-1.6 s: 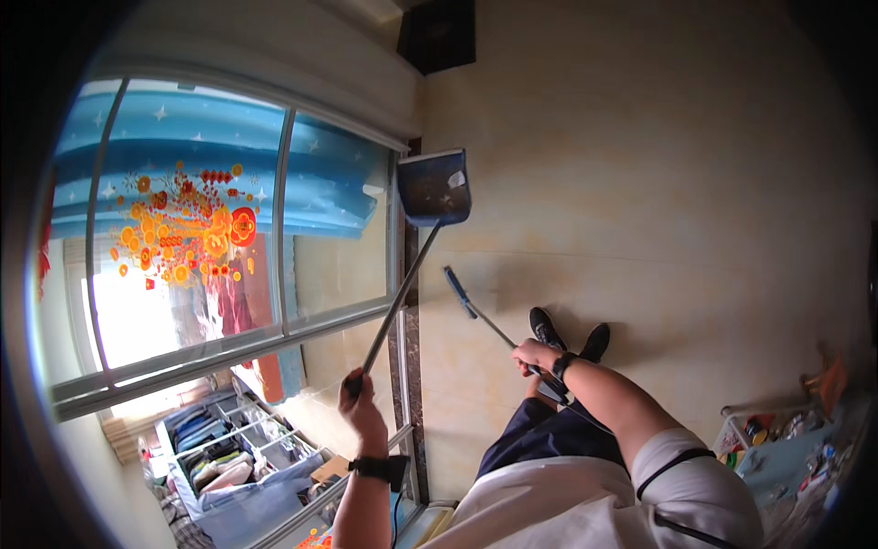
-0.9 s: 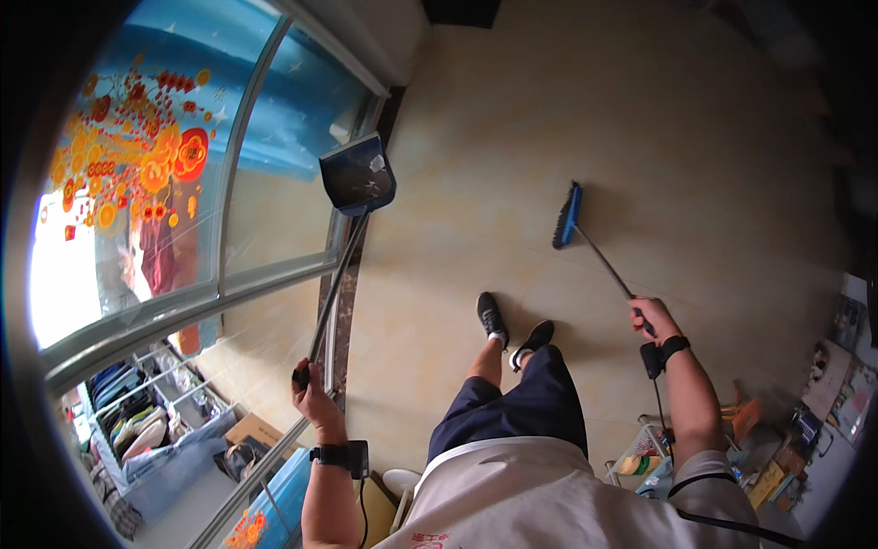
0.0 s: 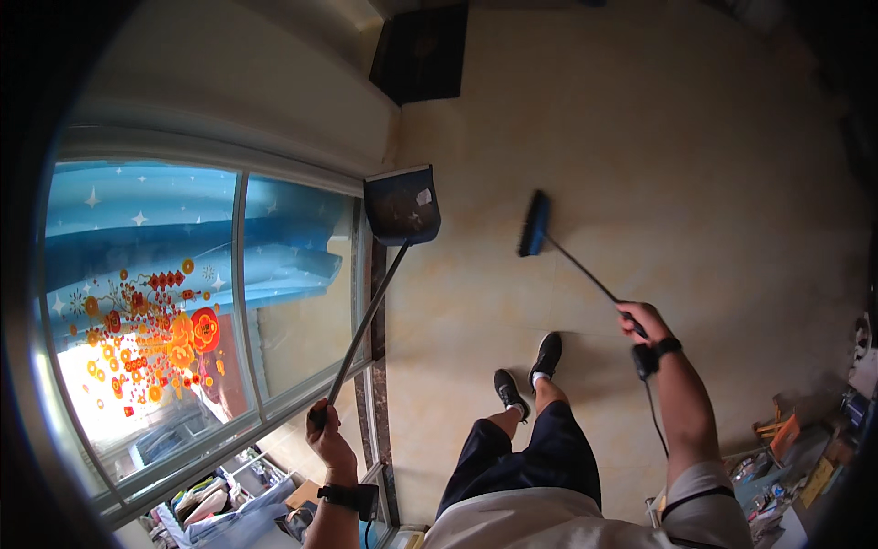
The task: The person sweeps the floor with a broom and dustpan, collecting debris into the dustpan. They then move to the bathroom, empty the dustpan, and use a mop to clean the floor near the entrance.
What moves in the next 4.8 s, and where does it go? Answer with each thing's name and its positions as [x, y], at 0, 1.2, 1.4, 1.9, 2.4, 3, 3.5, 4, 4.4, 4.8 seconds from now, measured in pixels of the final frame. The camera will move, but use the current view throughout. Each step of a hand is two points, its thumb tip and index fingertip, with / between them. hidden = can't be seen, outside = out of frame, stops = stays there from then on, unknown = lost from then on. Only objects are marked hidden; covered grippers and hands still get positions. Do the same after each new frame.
blue broom with metal handle: [535, 224] [569, 67] [574, 37] outside [661, 121] [600, 19] [676, 77] [722, 163] [667, 12] [695, 21]
blue long-handled dustpan: [402, 206] [432, 34] [458, 17] outside outside outside [629, 7] [672, 9] outside outside
left hand: [329, 408]/[324, 402] [307, 130]/[305, 126] [337, 79]/[334, 77] outside outside outside outside outside outside outside
right hand: [622, 306]/[629, 314] [632, 126]/[635, 132] [627, 95]/[635, 102] [560, 35]/[563, 39] [660, 180]/[660, 183] [574, 63]/[572, 69] [665, 143]/[663, 146] [691, 205]/[688, 207] [668, 42]/[667, 47] [703, 57]/[705, 61]

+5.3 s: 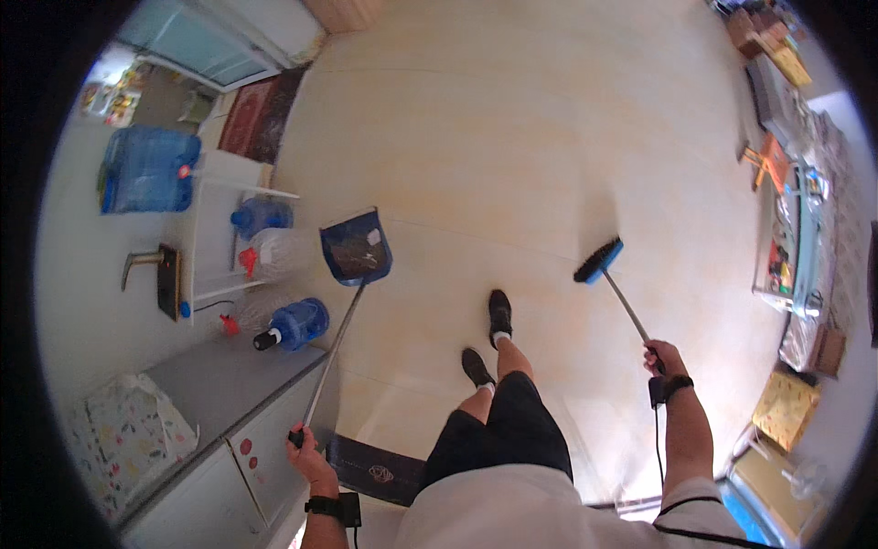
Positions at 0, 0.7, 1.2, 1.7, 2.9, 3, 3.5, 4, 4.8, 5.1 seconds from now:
blue broom with metal handle: [599, 261] [346, 286] [269, 306] [313, 275] [257, 226] [281, 215] [434, 179] [293, 172] [478, 122] [293, 75]
blue long-handled dustpan: [355, 248] [290, 261] [287, 335] [299, 337] [292, 311] [291, 303] [292, 261] [304, 238] [303, 147] [283, 125]
left hand: [304, 428]/[302, 425] [297, 471]/[291, 469] [349, 524]/[341, 523] [347, 509]/[340, 508] [316, 476]/[311, 474] [309, 471]/[303, 469] [266, 431]/[263, 429] [241, 408]/[237, 406] [237, 274]/[235, 274] [216, 246]/[216, 247]
right hand: [647, 341]/[648, 346] [395, 316]/[407, 319] [342, 295]/[350, 294] [390, 256]/[398, 258] [311, 213]/[319, 215] [346, 211]/[355, 214] [507, 249]/[515, 258] [340, 205]/[346, 213] [536, 197]/[540, 204] [354, 108]/[360, 117]

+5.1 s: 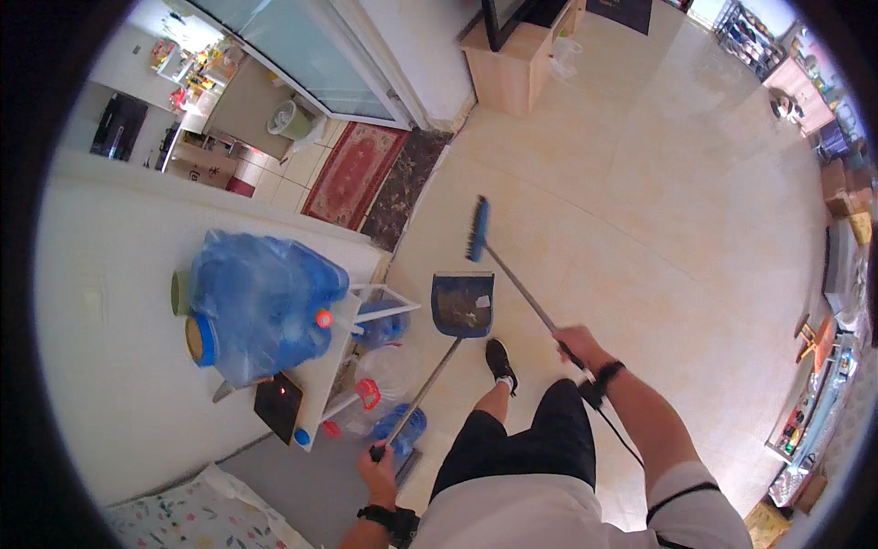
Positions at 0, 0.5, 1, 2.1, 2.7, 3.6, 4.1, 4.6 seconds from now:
blue broom with metal handle: [479, 229] [453, 159] [665, 196] [638, 144] [626, 102] [719, 201] [643, 74] [591, 14]
blue long-handled dustpan: [462, 305] [468, 267] [524, 184] [532, 123] [578, 125] [615, 111] [611, 95] [593, 79]
left hand: [388, 448]/[385, 446] [398, 413]/[386, 408] [413, 275]/[408, 272] [410, 143]/[408, 139] [462, 112]/[457, 111] [523, 96]/[515, 95] [522, 96]/[513, 94] [529, 88]/[522, 87]
right hand: [556, 333]/[561, 349] [500, 197]/[506, 199] [715, 272]/[718, 277] [682, 220]/[685, 226] [649, 176]/[649, 191] [731, 270]/[732, 276] [660, 156]/[664, 163] [611, 56]/[611, 61]

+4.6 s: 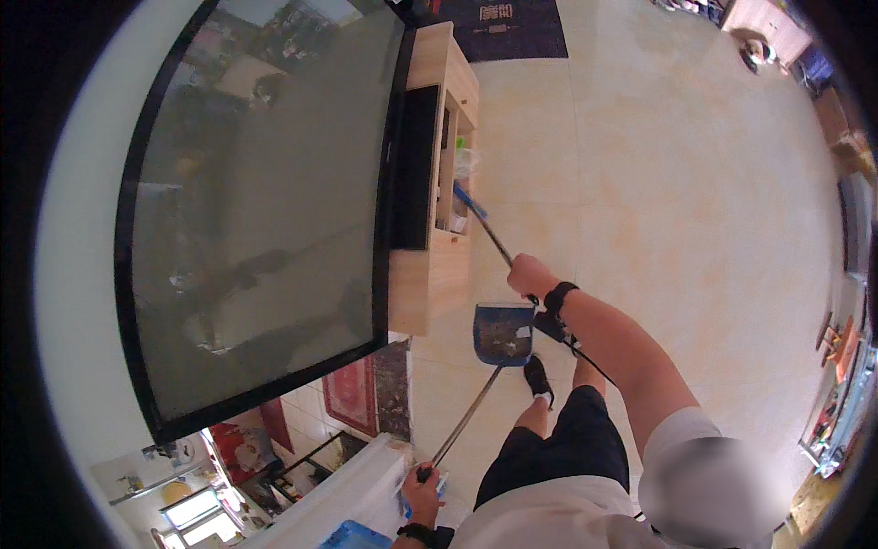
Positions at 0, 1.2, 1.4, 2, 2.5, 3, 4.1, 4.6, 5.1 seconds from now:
blue broom with metal handle: [469, 202] [530, 85] [527, 48] [498, 110] [503, 85] [499, 206] [564, 82] [520, 243] [489, 300]
blue long-handled dustpan: [503, 334] [500, 250] [492, 249] [532, 262] [550, 271] [607, 349] [617, 330] [603, 352] [638, 403]
white plastic bag: [461, 206] [450, 239] stops
left hand: [434, 470]/[429, 466] [449, 403]/[443, 399] [465, 411]/[457, 408] [560, 439]/[553, 438] [635, 428]/[626, 429] [716, 447]/[712, 451] [719, 434]/[715, 436] [735, 434]/[730, 438] [760, 432]/[757, 436]
right hand: [516, 283]/[519, 286] [599, 189]/[604, 189] [585, 132]/[590, 132] [606, 179]/[603, 172] [629, 117]/[626, 114] [602, 279]/[599, 272] [642, 135]/[639, 127] [654, 242]/[646, 238] [609, 312]/[606, 312]

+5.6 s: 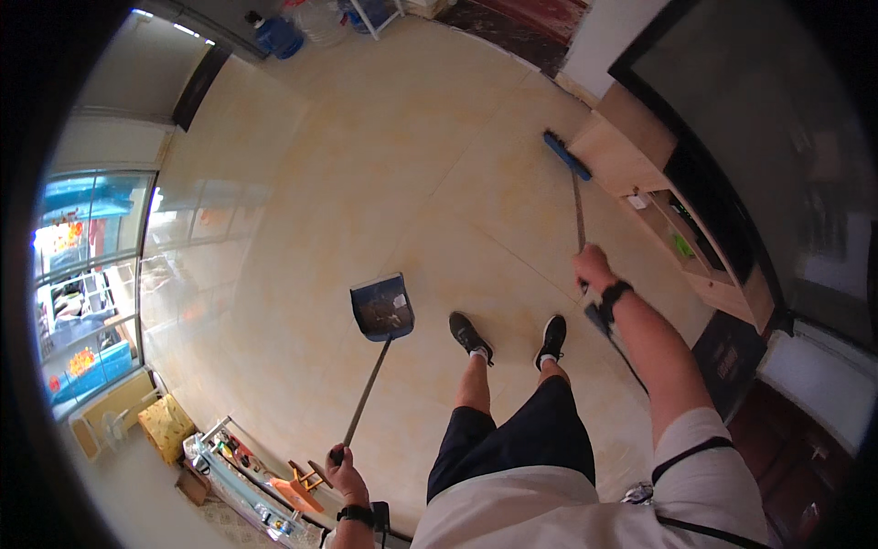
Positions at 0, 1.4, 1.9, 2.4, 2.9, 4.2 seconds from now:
blue broom with metal handle: [568, 155] [419, 231] [362, 184] [438, 136] [309, 185] [253, 230]
blue long-handled dustpan: [381, 307] [361, 321] [336, 326] [343, 320] [299, 311] [266, 343]
left hand: [346, 450]/[341, 446] [361, 454]/[358, 453] [370, 453]/[366, 453] [363, 452]/[360, 452] [327, 439]/[326, 440] [293, 456]/[293, 457]
right hand: [572, 272]/[576, 276] [380, 311]/[378, 317] [416, 242]/[420, 247] [425, 222]/[425, 225] [353, 250]/[357, 252] [249, 274]/[250, 276]

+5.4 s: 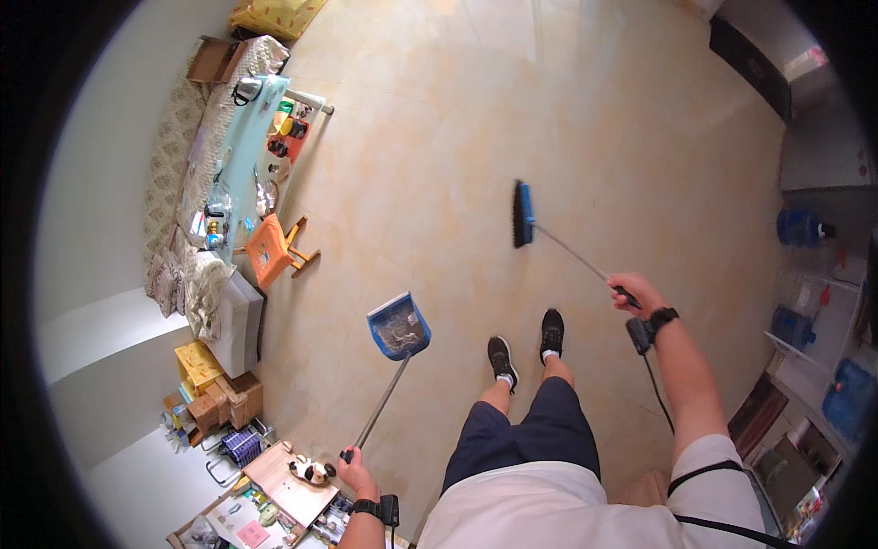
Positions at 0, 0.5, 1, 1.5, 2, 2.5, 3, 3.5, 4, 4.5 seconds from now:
blue broom with metal handle: [523, 214] [416, 130] [394, 96] [512, 156] [472, 28] [560, 121] [521, 23] outside [604, 108] [685, 59]
blue long-handled dustpan: [398, 327] [365, 259] [329, 193] [352, 158] [376, 161] [394, 130] [394, 75] [397, 40] outside [528, 10]
left hand: [355, 450]/[351, 449] [319, 388]/[317, 385] [277, 336]/[275, 334] [282, 300]/[281, 297] [282, 292]/[280, 291] [284, 255]/[283, 253] [283, 189]/[282, 185] [282, 102]/[281, 102] [326, 29]/[327, 28] outside
right hand: [610, 283]/[616, 288] [508, 258]/[513, 267] [444, 151]/[451, 164] [584, 275]/[593, 301] [513, 98]/[516, 115] [575, 253]/[573, 269] [556, 119]/[559, 139] [561, 59]/[562, 69] [585, 205]/[568, 218] [656, 138]/[645, 144]

